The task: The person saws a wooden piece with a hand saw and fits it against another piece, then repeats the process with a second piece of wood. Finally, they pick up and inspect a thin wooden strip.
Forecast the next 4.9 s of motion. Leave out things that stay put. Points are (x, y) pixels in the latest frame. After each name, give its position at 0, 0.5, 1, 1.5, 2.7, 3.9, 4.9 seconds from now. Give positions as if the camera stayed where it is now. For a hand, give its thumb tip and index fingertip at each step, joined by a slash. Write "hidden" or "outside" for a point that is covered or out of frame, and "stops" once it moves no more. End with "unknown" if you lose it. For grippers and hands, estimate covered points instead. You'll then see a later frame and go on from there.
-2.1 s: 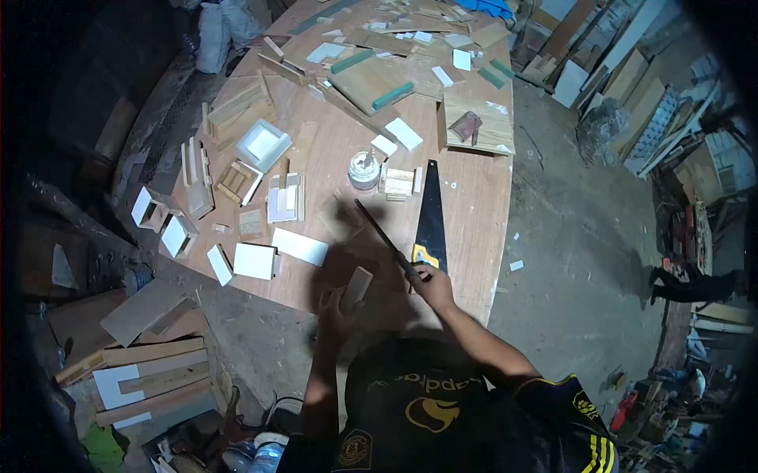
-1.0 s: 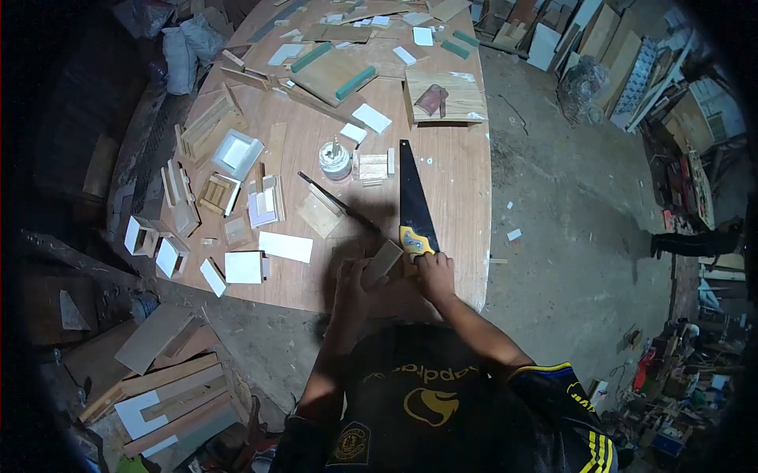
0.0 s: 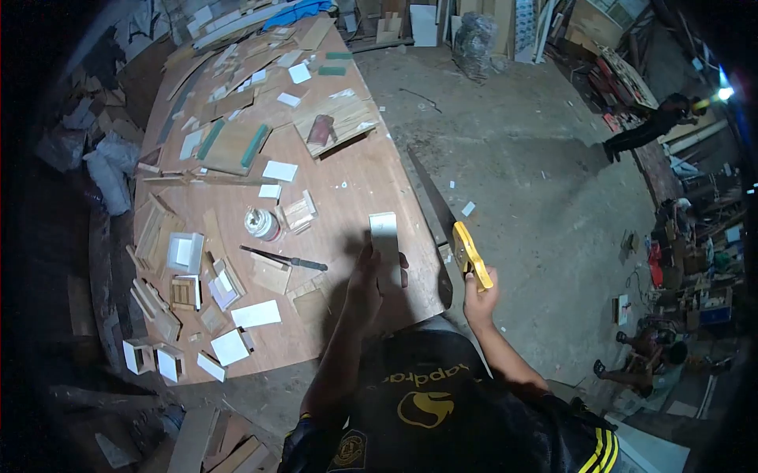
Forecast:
hand saw with yellow handle: (450, 225) (451, 225) (460, 234) (489, 246) (481, 241) (458, 238) (457, 235)
flat wooden strip with white face: (385, 248) (407, 231) (399, 265) (441, 224) (448, 227) (455, 233) (457, 231)
left hand: (378, 249)/(392, 243) (371, 224)/(402, 214) (398, 278)/(394, 272) (428, 258)/(427, 253) (428, 230)/(423, 225) stops
right hand: (471, 276)/(474, 273) (472, 274)/(476, 271) (482, 274)/(484, 272) (506, 279)/(508, 281) (500, 269)/(503, 261) (471, 272)/(473, 252) (464, 269)/(466, 261)

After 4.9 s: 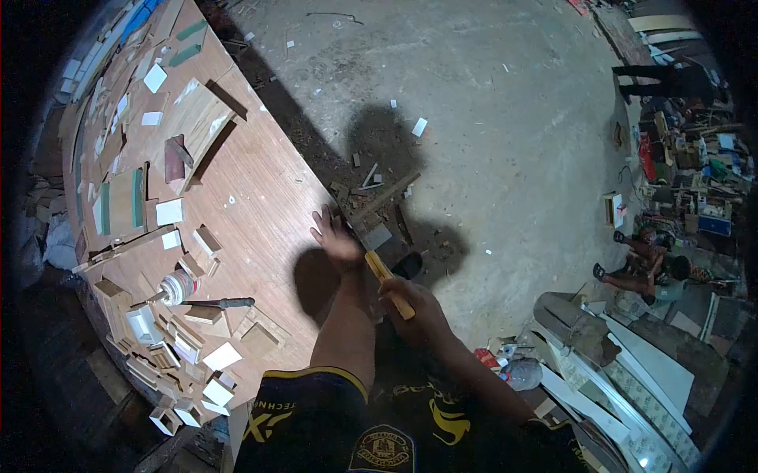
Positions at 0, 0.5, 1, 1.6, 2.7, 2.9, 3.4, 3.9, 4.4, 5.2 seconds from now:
hand saw with yellow handle: (368, 254) (396, 274) (397, 257) (382, 254) (380, 257) (380, 259) (379, 262) (390, 264) (401, 264) (446, 252)
flat wooden strip with white face: (370, 241) (375, 246) (374, 245) (376, 242) (376, 245) (376, 248) (376, 253) (366, 250) (387, 257) (386, 257)
left hand: (346, 221)/(342, 214) (346, 225)/(343, 219) (343, 226)/(339, 214) (346, 227)/(341, 220) (338, 231)/(339, 223) (339, 236)/(341, 226) (314, 239)/(319, 227) (352, 237)/(346, 224) (386, 267)/(371, 245) (363, 271)/(354, 251)
right hand: (386, 304)/(388, 290) (415, 327)/(417, 317) (419, 307)/(420, 297) (402, 306)/(404, 292) (400, 305)/(400, 292) (399, 307)/(399, 294) (396, 309)/(397, 296) (401, 309)/(403, 298) (408, 306)/(412, 293) (459, 296)/(461, 285)

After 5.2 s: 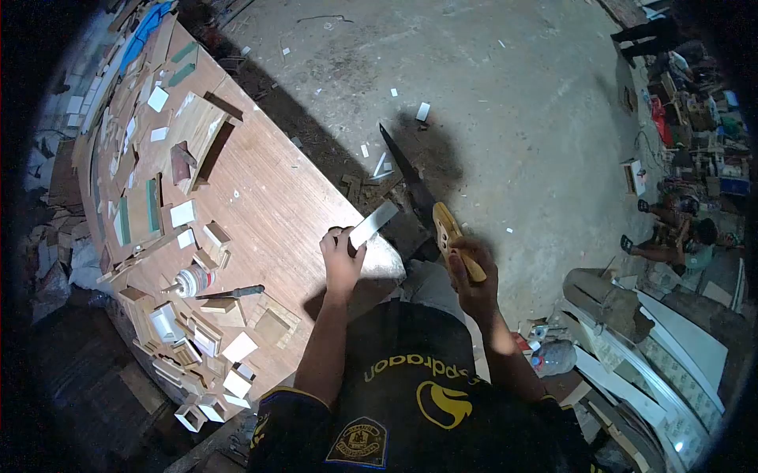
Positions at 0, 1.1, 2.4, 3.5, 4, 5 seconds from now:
hand saw with yellow handle: (431, 210) (399, 198) (405, 161) (362, 216) stops
flat wooden strip with white face: (373, 223) (364, 231) (382, 214) (370, 212) (368, 209) (373, 200)
left hand: (362, 246)/(351, 227) (361, 236)/(353, 222) (345, 208)/(337, 198) (358, 205)/(340, 195) (354, 204)/(341, 196) (362, 203)/(346, 198)
right hand: (451, 256)/(452, 244) (381, 212)/(394, 194) (406, 192)/(413, 166) (386, 259)/(383, 230) (374, 265)/(373, 230) (375, 267)/(375, 228)

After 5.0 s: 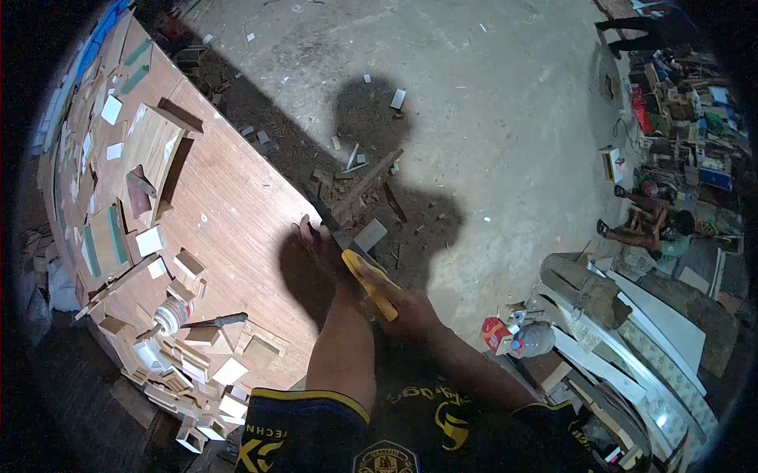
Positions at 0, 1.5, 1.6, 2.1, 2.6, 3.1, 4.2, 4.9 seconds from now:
hand saw with yellow handle: (347, 252) (367, 258) (366, 260) (362, 257) (361, 260) (359, 262) (386, 268) (376, 267)
left hand: (347, 226)/(329, 222) (335, 219)/(327, 221) (329, 221)/(323, 219) (331, 226)/(328, 218) (327, 226)/(321, 218) (328, 223)/(321, 220) (336, 228)/(333, 220) (334, 229)/(326, 217)
right hand: (370, 305)/(368, 266) (394, 307)/(393, 273) (393, 309)/(389, 275) (393, 308)/(387, 275) (393, 308)/(388, 275) (384, 312)/(381, 275) (419, 324)/(418, 294) (410, 318)/(406, 288)

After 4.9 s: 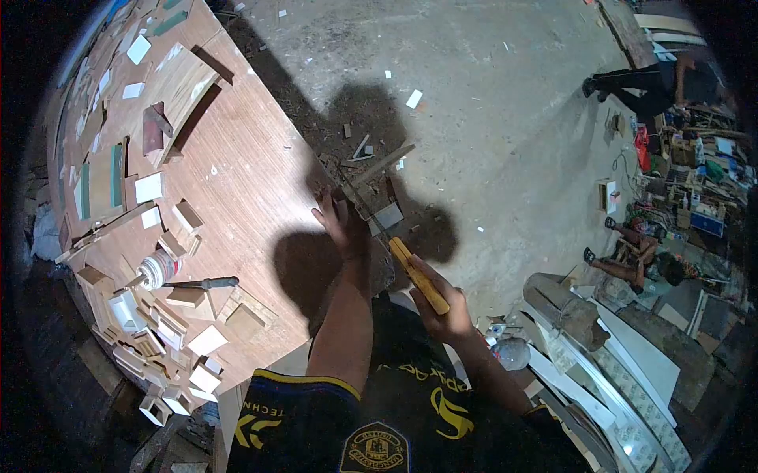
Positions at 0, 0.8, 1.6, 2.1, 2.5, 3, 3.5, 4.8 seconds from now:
hand saw with yellow handle: (391, 240) (387, 240) (380, 233) (380, 224) (382, 227) (402, 257) (401, 252) (393, 235)
left hand: (347, 203)/(340, 190) (340, 198)/(336, 194) (354, 194)/(338, 202) (359, 194)/(345, 199) (353, 200)/(341, 203) (357, 188)/(346, 201) stops
right hand: (418, 296)/(418, 265) (411, 294)/(410, 260) (395, 294)/(399, 251) (398, 286)/(402, 241) (397, 289)/(401, 245) (430, 328)/(430, 286) (426, 321)/(429, 277) (413, 303)/(421, 249)

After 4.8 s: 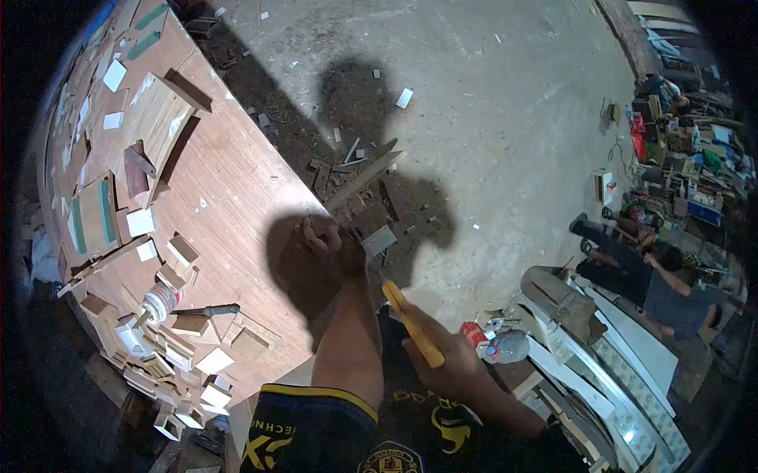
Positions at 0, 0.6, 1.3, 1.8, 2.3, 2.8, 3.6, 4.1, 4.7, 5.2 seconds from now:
hand saw with yellow handle: (385, 283) (386, 292) (390, 285) (387, 294) (384, 300) (400, 265) (365, 260) (362, 259) (389, 293) (395, 298)
left hand: (344, 220)/(338, 228) (338, 225)/(336, 234) (350, 224)/(339, 227) (339, 227)/(337, 228) (343, 226)/(338, 226) (340, 231)/(332, 220) (345, 231)/(337, 219) (343, 232)/(327, 215) (346, 231)/(334, 219) (339, 231)/(335, 223)
right hand: (406, 346)/(412, 297) (407, 364)/(407, 327) (414, 347)/(420, 309) (411, 355)/(410, 318) (405, 361)/(405, 328) (435, 337)/(438, 306) (391, 306)/(393, 279) (387, 312)/(387, 284) (407, 351)/(408, 327) (417, 352)/(418, 327)

